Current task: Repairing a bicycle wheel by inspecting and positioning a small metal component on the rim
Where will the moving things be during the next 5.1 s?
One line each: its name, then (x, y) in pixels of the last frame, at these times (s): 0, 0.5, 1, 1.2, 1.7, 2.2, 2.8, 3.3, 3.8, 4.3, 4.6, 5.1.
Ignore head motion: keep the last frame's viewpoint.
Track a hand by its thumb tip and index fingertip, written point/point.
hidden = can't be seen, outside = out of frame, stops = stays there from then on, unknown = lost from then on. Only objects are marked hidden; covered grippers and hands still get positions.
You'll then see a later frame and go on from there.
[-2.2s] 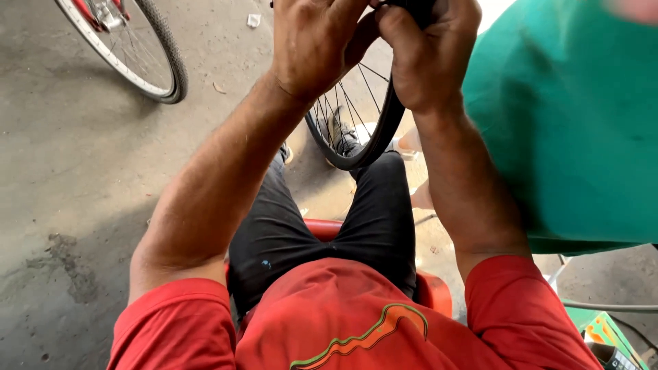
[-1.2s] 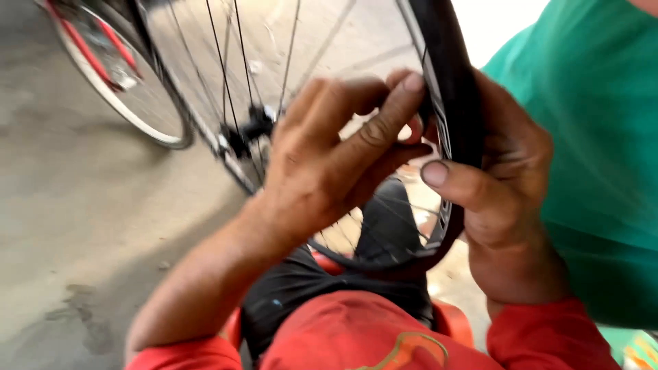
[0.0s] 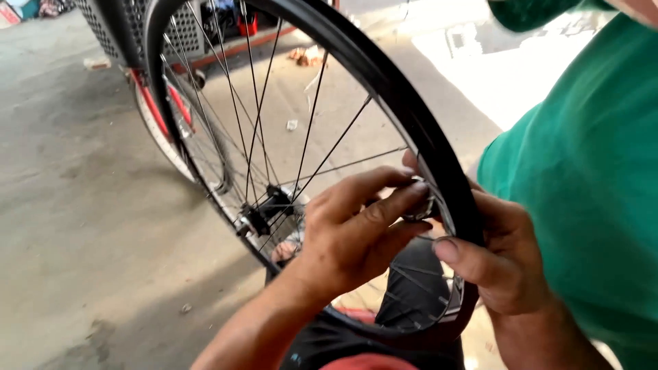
black spoked bicycle wheel: (293, 185) (302, 199) (303, 205) (303, 206) (329, 198) (318, 196) (318, 198) (322, 201) (308, 195) (305, 199) (315, 192) (316, 206)
small round metal spoke wrench: (417, 203) (439, 237) (439, 244) (451, 242) (440, 201) (447, 203) (448, 213) (442, 215) (388, 161) (419, 197) (432, 201) (442, 210)
left hand: (429, 225)/(420, 181) (434, 229)/(440, 200) (445, 249)/(440, 225) (441, 234)/(441, 229) (465, 223)/(438, 196) (467, 235)/(447, 201) (442, 228)/(439, 183) (454, 239)/(436, 197) (408, 181)/(377, 146) (418, 206)/(424, 184) (446, 224)/(444, 188) (438, 201)/(426, 227)
right hand: (442, 245)/(419, 183) (458, 281)/(458, 225) (447, 288)/(441, 202) (460, 286)/(454, 184) (491, 250)/(479, 160) (475, 274)/(467, 185) (476, 274)/(455, 211) (478, 279)/(460, 188) (454, 310)/(451, 239) (460, 304)/(448, 200) (469, 270)/(472, 200) (475, 296)/(453, 188)

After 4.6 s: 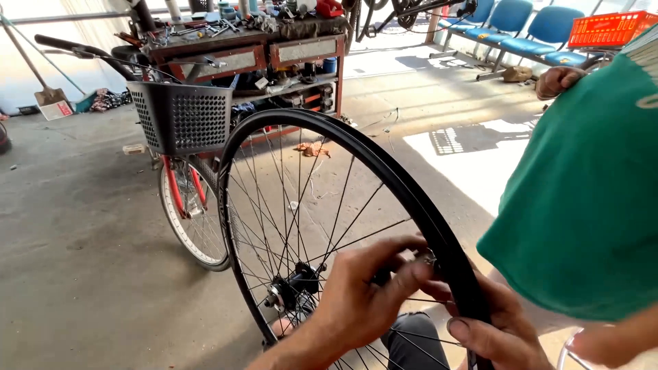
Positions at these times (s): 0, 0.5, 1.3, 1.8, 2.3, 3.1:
black spoked bicycle wheel: (324, 257) (331, 261) (337, 264) (352, 262) (352, 262) (366, 267)
small round metal spoke wrench: (419, 257) (428, 265) (443, 323) (427, 269) (423, 275) (422, 276)
left hand: (431, 273)/(428, 248) (424, 255)/(418, 281) (454, 341)/(456, 298) (440, 288)/(424, 245) (437, 300)/(426, 258) (424, 255)/(397, 296)
right hand: (461, 330)/(457, 267) (459, 333)/(436, 249) outside/(453, 311) (468, 307)/(450, 241) (463, 332)/(434, 254) (460, 323)/(429, 275)

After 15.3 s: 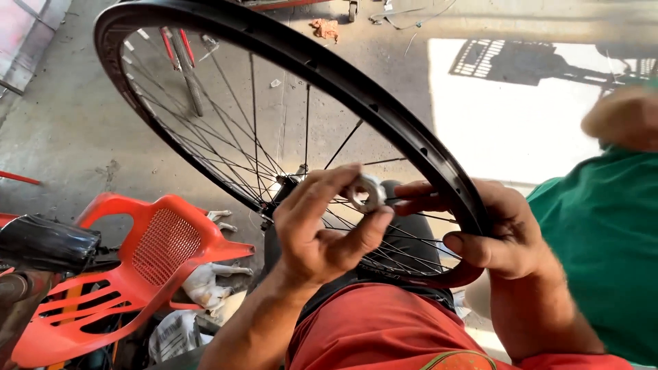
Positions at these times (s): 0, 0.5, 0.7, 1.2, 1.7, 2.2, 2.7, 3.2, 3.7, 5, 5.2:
black spoked bicycle wheel: (286, 164) (244, 160) (255, 169) (237, 178) (240, 175) (246, 175) (239, 171) (250, 172) (230, 192) (245, 191) (271, 189)
small round metal spoke wrench: (366, 193) (327, 163) (364, 173) (376, 191) (370, 179) (385, 183) (374, 204) (379, 208) (356, 189) (369, 195) (422, 207)
left hand: (383, 212)/(356, 170) (351, 183)/(314, 138) (385, 199)/(351, 145) (391, 210)/(367, 159) (362, 191)/(373, 185) (391, 191)/(377, 179) (377, 198)/(392, 176) (390, 221)/(380, 188) (374, 209)/(346, 169) (369, 187)/(383, 170) (444, 235)/(431, 174)
right hand: (451, 245)/(416, 192) (401, 260)/(385, 209) (415, 237)/(414, 141) (405, 244)/(378, 152) (404, 226)/(390, 151) (412, 235)/(392, 155) (403, 237)/(402, 212) (411, 205)/(389, 115) (395, 257)/(362, 179) (407, 245)/(396, 180) (446, 239)/(419, 114)

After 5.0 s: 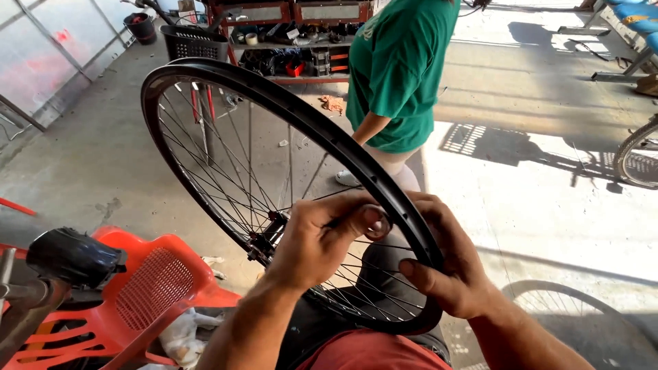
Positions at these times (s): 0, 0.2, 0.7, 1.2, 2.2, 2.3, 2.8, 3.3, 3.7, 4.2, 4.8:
black spoked bicycle wheel: (280, 211) (300, 211) (278, 210) (278, 210) (295, 216) (294, 217) (279, 216) (284, 217) (279, 217) (318, 202) (289, 206)
small round metal spoke wrench: (375, 223) (417, 233) (365, 208) (358, 208) (375, 207) (375, 207) (366, 204) (349, 216) (353, 270) (374, 250) (374, 199)
left hand: (376, 215)/(387, 205) (435, 259)/(424, 206) (382, 220)/(359, 181) (378, 223)/(358, 185) (393, 226)/(366, 197) (386, 216)/(370, 203) (362, 216)/(354, 195) (345, 220)/(359, 203) (359, 263)/(365, 250) (385, 264)/(378, 229) (384, 217)/(371, 173)
right hand: (406, 263)/(397, 212) (435, 254)/(415, 165) (405, 252)/(393, 192) (388, 253)/(374, 188) (396, 260)/(376, 210) (395, 259)/(374, 210) (386, 257)/(366, 204) (367, 263)/(351, 215) (370, 308)/(364, 259) (412, 257)/(382, 198) (395, 248)/(375, 196)

